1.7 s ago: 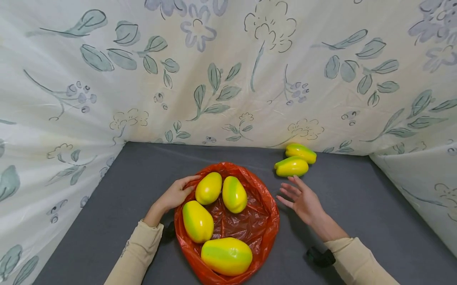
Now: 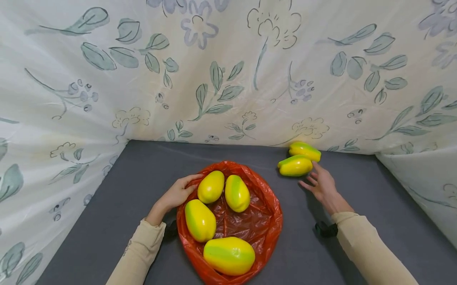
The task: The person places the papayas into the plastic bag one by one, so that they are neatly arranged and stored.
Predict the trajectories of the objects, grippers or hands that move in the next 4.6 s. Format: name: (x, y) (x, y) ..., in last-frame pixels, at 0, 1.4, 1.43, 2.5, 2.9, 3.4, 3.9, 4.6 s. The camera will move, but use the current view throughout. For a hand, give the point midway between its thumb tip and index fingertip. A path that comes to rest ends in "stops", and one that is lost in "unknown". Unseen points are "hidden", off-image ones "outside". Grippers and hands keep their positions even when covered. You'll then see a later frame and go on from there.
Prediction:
yellow-green papaya: (296, 165) (294, 166) (294, 166) (294, 172) (292, 177) (287, 183) (279, 191) (271, 198)
right hand: (322, 165) (311, 160) (311, 160) (308, 167) (307, 172) (302, 177) (293, 186) (285, 192)

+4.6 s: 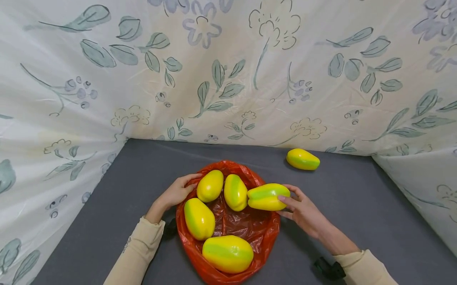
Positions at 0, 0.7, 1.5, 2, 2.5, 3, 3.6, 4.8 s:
yellow-green papaya: (269, 197) (273, 195) (262, 209) (258, 214) (250, 216) (248, 216) (245, 221) (235, 224)
right hand: (283, 191) (287, 189) (275, 200) (271, 205) (262, 207) (258, 208) (259, 213) (252, 220)

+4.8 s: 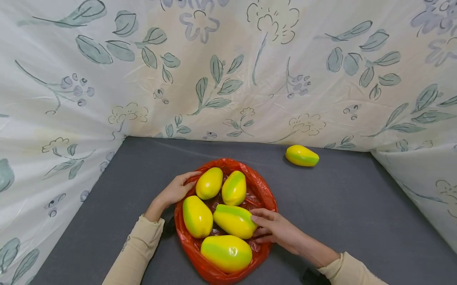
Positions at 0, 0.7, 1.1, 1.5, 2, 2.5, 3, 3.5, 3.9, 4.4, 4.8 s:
right hand: (251, 216) (249, 220) (247, 219) (253, 214) (274, 190) (301, 176) (318, 173) (321, 168) (320, 163) (320, 158) (317, 155)

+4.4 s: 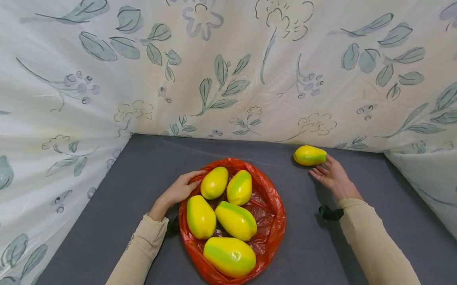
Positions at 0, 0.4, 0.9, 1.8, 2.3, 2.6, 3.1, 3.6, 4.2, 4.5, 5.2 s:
yellow-green papaya: (310, 156) (308, 155) (306, 155) (304, 154) (303, 157) (297, 159) (289, 165) (278, 178) (269, 193) (268, 199) (262, 209)
right hand: (329, 159) (326, 155) (321, 153) (315, 149) (315, 152) (309, 154) (301, 161) (289, 173) (279, 186) (277, 192) (272, 200)

